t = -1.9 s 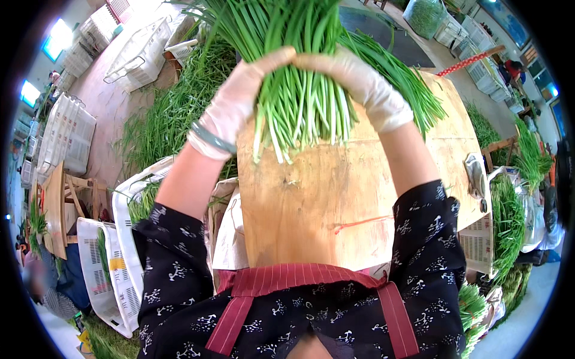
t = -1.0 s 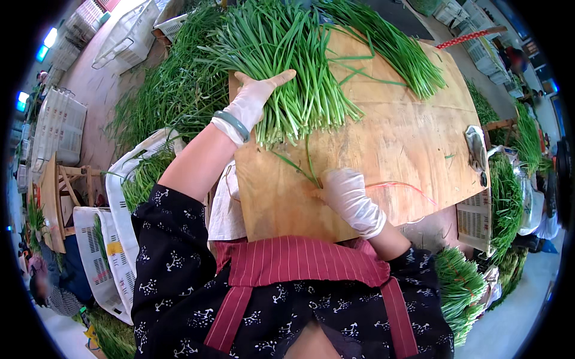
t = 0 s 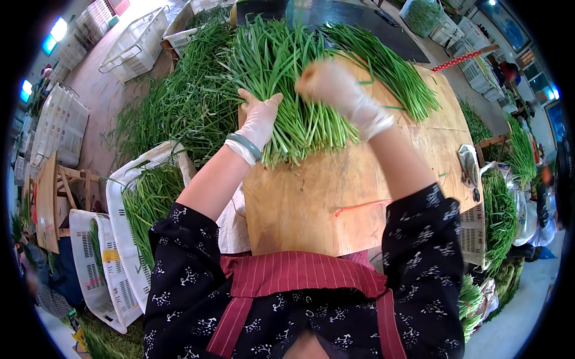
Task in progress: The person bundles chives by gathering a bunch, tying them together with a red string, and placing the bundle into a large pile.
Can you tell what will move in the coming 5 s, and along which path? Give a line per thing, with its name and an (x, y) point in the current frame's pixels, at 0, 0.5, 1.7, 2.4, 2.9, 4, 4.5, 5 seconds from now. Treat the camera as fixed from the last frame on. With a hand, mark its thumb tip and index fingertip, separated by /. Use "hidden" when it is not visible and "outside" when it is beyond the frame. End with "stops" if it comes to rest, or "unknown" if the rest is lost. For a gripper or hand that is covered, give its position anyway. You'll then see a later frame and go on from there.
large bunch of chives: (286, 90) (298, 91) (293, 95) (296, 96) (295, 98) (292, 92) (296, 91) (294, 95)
left hand: (276, 94)/(243, 95) (287, 88)/(239, 93) (297, 107)/(244, 85) (286, 91)/(236, 85) (294, 96)/(241, 84) (286, 102)/(243, 78) (288, 103)/(244, 79) (274, 82)/(240, 89)
right hand: (301, 82)/(307, 85) (359, 88)/(364, 110) (356, 79)/(359, 63) (289, 173)/(298, 172) (292, 181)/(301, 178) (412, 6)/(404, 24) outside (340, 137)/(346, 157)

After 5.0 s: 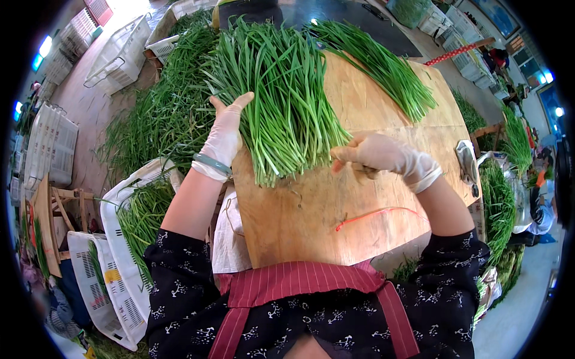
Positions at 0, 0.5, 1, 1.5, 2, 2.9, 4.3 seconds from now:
large bunch of chives: (277, 103) (274, 103) (271, 109) (308, 119) (382, 169) (373, 165) (376, 156)
red string: (377, 211) (377, 211) (377, 211) (377, 211) (377, 211) (377, 211) (342, 219)
left hand: (254, 94)/(220, 102) (216, 106)/(224, 116) (266, 97)/(267, 98) (301, 102)/(300, 92) (391, 203)/(374, 178) (378, 168)/(343, 150) (369, 242)/(363, 213)
right hand: (332, 152)/(339, 169) (327, 64)/(333, 88) (264, 97)/(265, 107) (304, 90)/(294, 97) (395, 199)/(393, 176) (423, 202)/(423, 193) (349, 208)/(347, 205)

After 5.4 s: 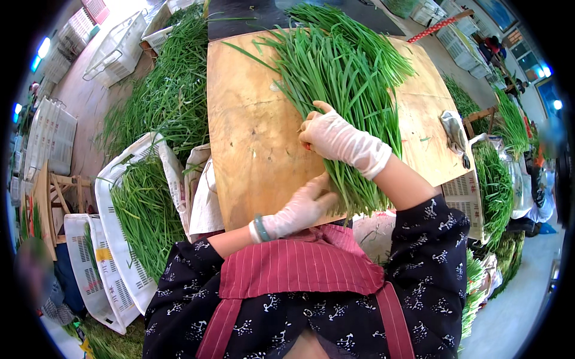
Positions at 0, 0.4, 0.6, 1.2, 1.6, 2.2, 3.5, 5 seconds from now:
large bunch of chives: (341, 103) (341, 103) (341, 103) (341, 103) (341, 103) (341, 103) (325, 126) (289, 110)
red string: (305, 144) (327, 143) (329, 143) (320, 140) (323, 139) (323, 137) (296, 121) (248, 129)
left hand: (336, 196)/(334, 174) (328, 151)/(322, 143) (324, 149)/(320, 143) (309, 143)/(309, 139) (311, 143)/(312, 139) (309, 141)/(311, 138) (279, 127)/(281, 126) (248, 127)/(248, 127)
right hand: (315, 146)/(313, 148) (328, 143)/(330, 138) (327, 143)/(329, 138) (355, 107)/(356, 102) (405, 141)/(409, 129) (399, 152)/(402, 151) (370, 143)/(377, 141) (269, 131)/(265, 129)

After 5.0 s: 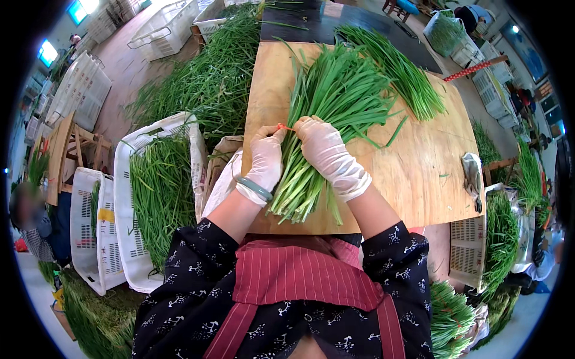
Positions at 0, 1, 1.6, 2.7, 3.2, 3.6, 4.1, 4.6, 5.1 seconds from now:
large bunch of chives: (323, 121) (323, 119) (324, 123) (348, 134) (280, 125) (278, 140) (283, 145) (288, 159) (277, 179)
red string: (286, 127) (293, 127) (301, 118) (340, 153) (330, 150) (323, 145) (322, 141) (320, 186) (320, 193)
left hand: (283, 127)/(283, 127) (292, 131)/(296, 127) (292, 130)/(298, 118) (333, 177)/(340, 160) (343, 195)/(345, 185) (331, 163)/(325, 114) (318, 173)/(329, 155) (302, 197)/(328, 147) (306, 209)/(320, 185)
right hand: (303, 135)/(299, 132) (302, 134)/(298, 133) (307, 134)/(306, 126) (374, 152)/(365, 157) (334, 131)/(335, 132) (325, 123)/(326, 124) (323, 179)/(328, 174) (320, 222)/(316, 213) (319, 214)/(341, 182)

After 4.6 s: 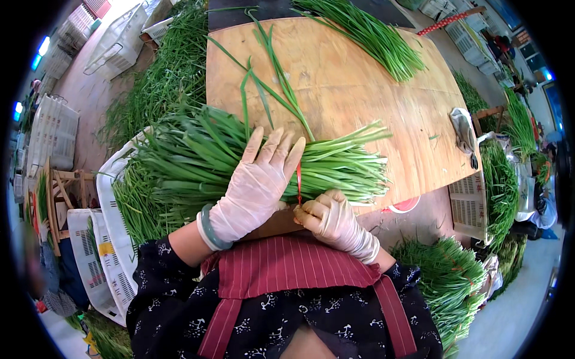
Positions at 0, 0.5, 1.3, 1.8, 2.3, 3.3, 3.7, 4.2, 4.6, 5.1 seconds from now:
large bunch of chives: (256, 163) (248, 187) (258, 184) (254, 184) (252, 175) (257, 131) (252, 135) (259, 135) (262, 135) (257, 136)
red string: (299, 181) (301, 189) (293, 194) (291, 195) (293, 187) (284, 159) (288, 157) (286, 161) stops
loose chive stalk: (283, 90) (283, 90) (290, 51) hidden hidden hidden hidden hidden hidden hidden
left hand: (283, 195)/(299, 139) (290, 208)/(298, 182) (252, 227)/(259, 169) (253, 226)/(256, 167) (253, 210)/(260, 141) (271, 166)/(275, 150) (279, 161)/(269, 144) (262, 153)/(263, 143) (254, 150)/(260, 145) (265, 149)/(255, 137)
right hand: (307, 219)/(300, 212) (304, 212)/(321, 173) (327, 81)/(330, 84) (408, 55)/(403, 63) (303, 180)/(303, 123) (283, 140)/(283, 151) (269, 130)/(275, 103) (259, 114)/(266, 109) (277, 180)/(278, 175) (239, 117)/(223, 86)

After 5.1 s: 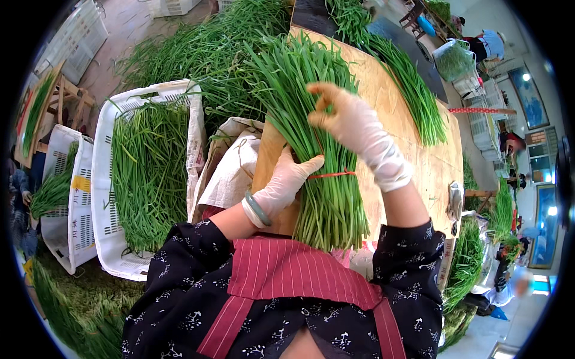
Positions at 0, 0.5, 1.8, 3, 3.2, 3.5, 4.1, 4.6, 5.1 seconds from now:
large bunch of chives: (314, 142) (318, 143) (318, 142) (320, 136) (332, 126) (416, 75) (472, 100) (367, 53) (324, 154)
red string: (331, 175) (328, 175) (326, 176) (319, 166) (331, 152) (377, 134) (390, 150) (456, 130) (367, 170)
left hand: (321, 156)/(308, 141) (315, 156)/(305, 143) (312, 159)/(304, 146) (330, 179)/(313, 147) (339, 175)/(322, 129) (388, 157)/(380, 65) (458, 126)/(454, 69) (228, 7)/outside (235, 109)/(227, 46)
right hand: (320, 120)/(319, 86) (330, 142)/(335, 111) (321, 148)/(329, 146) (342, 165)/(330, 162) (340, 163)/(343, 142) (389, 142)/(402, 106) (466, 107)/(467, 99) (389, 60)/(401, 39) (297, 194)/(290, 164)

